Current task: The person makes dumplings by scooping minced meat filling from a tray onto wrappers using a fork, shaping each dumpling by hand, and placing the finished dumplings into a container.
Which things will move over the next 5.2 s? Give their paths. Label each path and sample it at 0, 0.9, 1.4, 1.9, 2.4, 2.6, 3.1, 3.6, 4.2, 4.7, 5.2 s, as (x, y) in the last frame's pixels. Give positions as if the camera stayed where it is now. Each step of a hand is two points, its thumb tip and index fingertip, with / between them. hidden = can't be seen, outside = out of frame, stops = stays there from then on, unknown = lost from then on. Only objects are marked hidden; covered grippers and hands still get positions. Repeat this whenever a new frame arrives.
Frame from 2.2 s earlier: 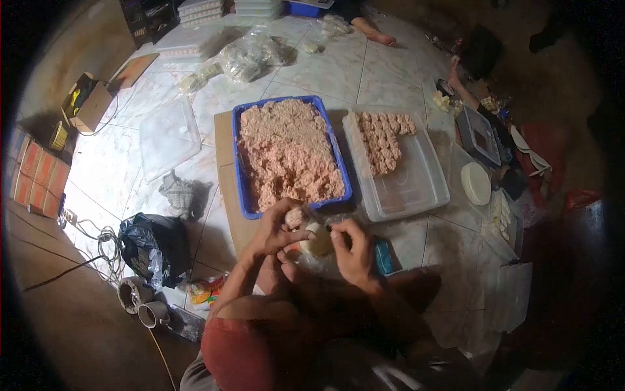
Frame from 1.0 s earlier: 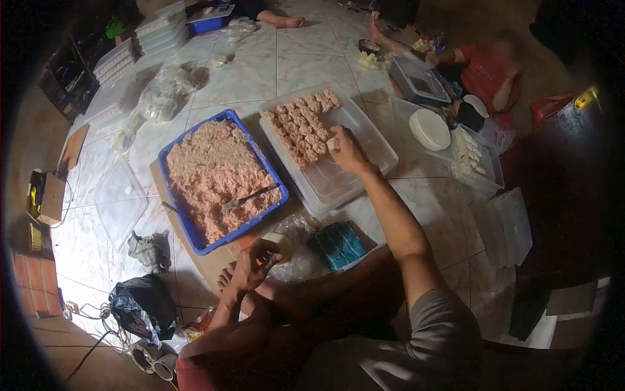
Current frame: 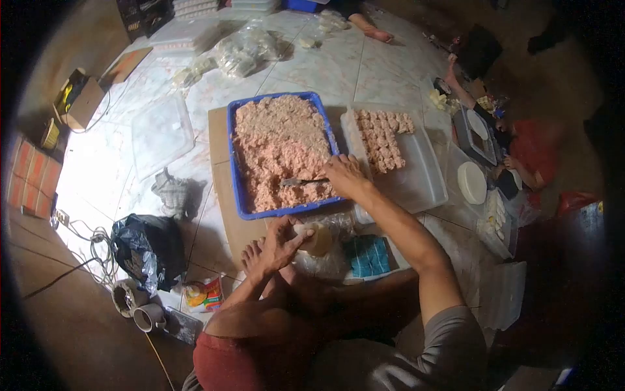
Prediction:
metal fork: (309, 181) (286, 180) (292, 192) (310, 200) (337, 193) (333, 191) (308, 212) (309, 227) (330, 220) (310, 237) (312, 246)
meat dumpling: hidden (300, 243) (308, 247) (287, 203) (266, 212) (278, 228) (287, 222) (288, 217) (313, 237) (295, 218) (299, 227)
left hand: (311, 233)/(302, 228) (307, 244)/(298, 237) (305, 236)/(305, 237) (244, 188)/(290, 183) (236, 198)/(269, 196) (251, 202)/(288, 211) (254, 191)/(302, 202) (253, 199)/(294, 199) (302, 217)/(314, 213) (319, 232)/(304, 213) (317, 239)/(306, 225)
right hand: (337, 176)/(332, 171) (287, 180)/(289, 182) (302, 188)/(296, 187) (322, 209)/(317, 200) (350, 199)/(346, 193) (338, 194)/(336, 191) (324, 208)/(319, 205) (317, 241)/(313, 236) (324, 233)/(319, 231) (320, 243)/(313, 244) (317, 250)/(311, 248)

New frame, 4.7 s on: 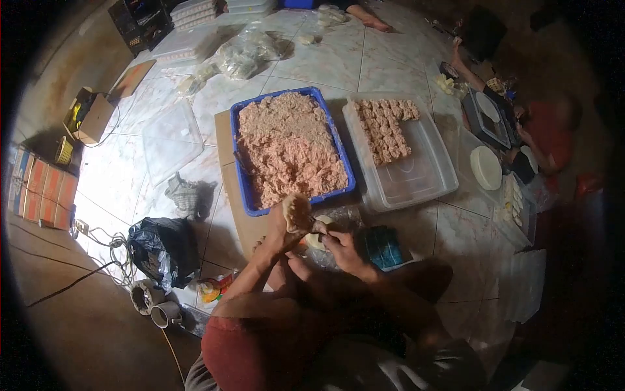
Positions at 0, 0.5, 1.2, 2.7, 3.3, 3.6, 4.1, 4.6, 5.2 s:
metal fork: (314, 231) (317, 239) (316, 233) (322, 222) (338, 210) (346, 180) (317, 214) (317, 221) (299, 171)
meat dumpling: (296, 212) (300, 220) (295, 218) (299, 216) (284, 217) (292, 221) (287, 213) (298, 217) (303, 203)
left hand: (320, 225)/(304, 206) (318, 231)/(308, 218) (318, 231)/(306, 212) (315, 219)/(308, 207) (308, 228)/(297, 210) (309, 233)/(299, 223) (305, 222)/(295, 209) (306, 223)/(301, 206) (290, 209)/(296, 192)
right hand: (324, 236)/(317, 237) (321, 243)/(316, 241) (326, 242)/(325, 241) (330, 230)/(329, 227) (343, 213)/(342, 206) (347, 184)/(344, 183) (319, 219)/(320, 216) (319, 226)/(320, 224) (309, 204)/(301, 177)

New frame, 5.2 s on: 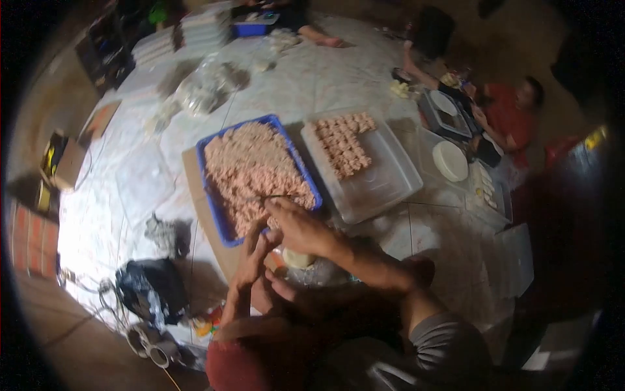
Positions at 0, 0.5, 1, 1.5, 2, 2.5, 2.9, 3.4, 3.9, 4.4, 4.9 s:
metal fork: (268, 197) (268, 197) (268, 197) (268, 197) (256, 194) (262, 199) (262, 178) (259, 199) (304, 197) (287, 222) (270, 242)
meat dumpling: (274, 227) (369, 133) (365, 134) (358, 134) stops
meat dumpling: hidden hidden hidden hidden (297, 253) (290, 257) (292, 245) (287, 256) (273, 249) (266, 220) (246, 237)
left hand: (263, 234)/(266, 218) (314, 268)/(313, 261) (307, 259)/(302, 254) (302, 260)/(307, 249) (299, 256)/(294, 247) (300, 263)/(296, 262) (311, 249)/(296, 241) (291, 260)/(288, 252) (282, 246)/(279, 248) (224, 210)/(254, 201) (210, 229)/(239, 211)
right hand: (280, 227)/(269, 203) (365, 137)/(369, 127) (361, 139)/(365, 122) (316, 169)/(315, 169) (271, 192)/(268, 191) (263, 188)/(265, 190) (270, 181)/(266, 181) (267, 194)/(269, 194) (310, 202)/(309, 194) (297, 226)/(296, 223) (289, 247)/(284, 243)

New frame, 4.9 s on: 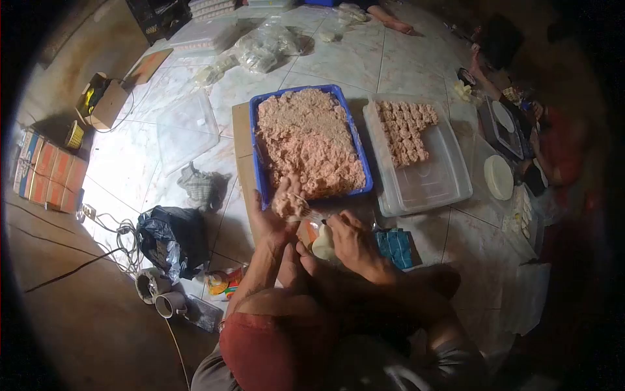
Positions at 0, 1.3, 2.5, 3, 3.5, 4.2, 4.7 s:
metal fork: (314, 216) (324, 221) (339, 212) (340, 223) (347, 223) (337, 232) (340, 235)
meat dumpling: (288, 205) (297, 204) (321, 225) (304, 204) (299, 207) (301, 211) (305, 210)
left hand: (251, 189)/(286, 177) (261, 184)/(301, 173) (297, 193)/(325, 196) (324, 211)/(316, 196) (322, 211)/(311, 200) (326, 218)/(316, 200) (328, 221)/(316, 196)
right hand: (334, 226)/(329, 221) (341, 230)/(339, 225) (332, 224)/(327, 215) (343, 232)/(336, 230) (352, 235)/(345, 237) (341, 244)/(335, 246) (344, 247)/(335, 245)

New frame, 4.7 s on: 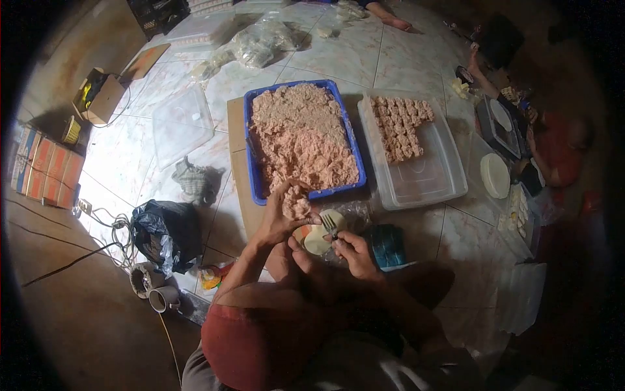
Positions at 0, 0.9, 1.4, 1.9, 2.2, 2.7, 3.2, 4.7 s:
metal fork: (332, 230) (349, 223) (346, 181) (325, 210) (338, 218) (344, 171) (338, 209) (340, 199)
meat dumpling: (296, 204) (292, 197) (306, 204) (300, 207) (309, 209) (309, 212) (316, 208) (311, 211)
left hand: (319, 215)/(307, 190) (313, 211)/(304, 188) (318, 218)/(308, 205) (320, 221)/(312, 204) (325, 223)/(312, 208) (325, 235)/(322, 207) (328, 222)/(321, 205) (326, 225)/(322, 211)
right hand: (336, 242)/(327, 240) (351, 233)/(352, 218) (357, 195)/(357, 184) (345, 216)/(339, 212) (356, 223)/(355, 220) (353, 177)/(350, 169) (356, 223)/(355, 219) (351, 205)/(347, 199)

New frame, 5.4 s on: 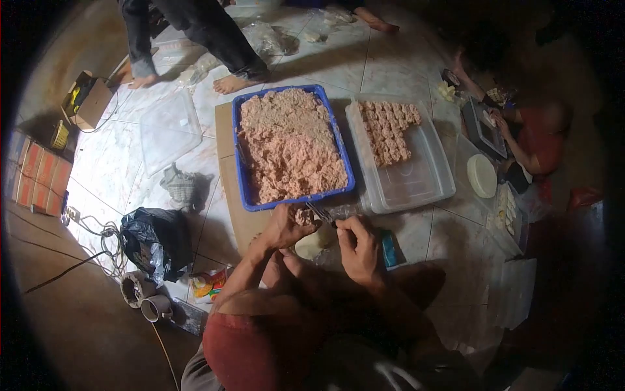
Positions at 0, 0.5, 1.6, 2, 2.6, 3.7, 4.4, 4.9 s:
metal fork: (323, 215) (316, 221) (315, 166) (325, 167) (325, 167) (320, 166) (275, 138) hidden
meat dumpling: (305, 216) (302, 215) (297, 198) (392, 190) (409, 131) (400, 133) stops
left hand: (313, 225)/(311, 207) (313, 227)/(307, 211) (285, 203)/(295, 194) (323, 229)/(323, 207) (326, 261)/(323, 254) (284, 239)/(270, 232) (325, 250)/(324, 243) (308, 243)/(306, 233)
right hand: (336, 229)/(335, 226) (331, 230)/(330, 226) (327, 178)/(330, 164) (386, 198)/(398, 176) (407, 139)/(413, 117) (355, 171)/(346, 155) (285, 133)/(283, 134) (284, 149)/(283, 152)

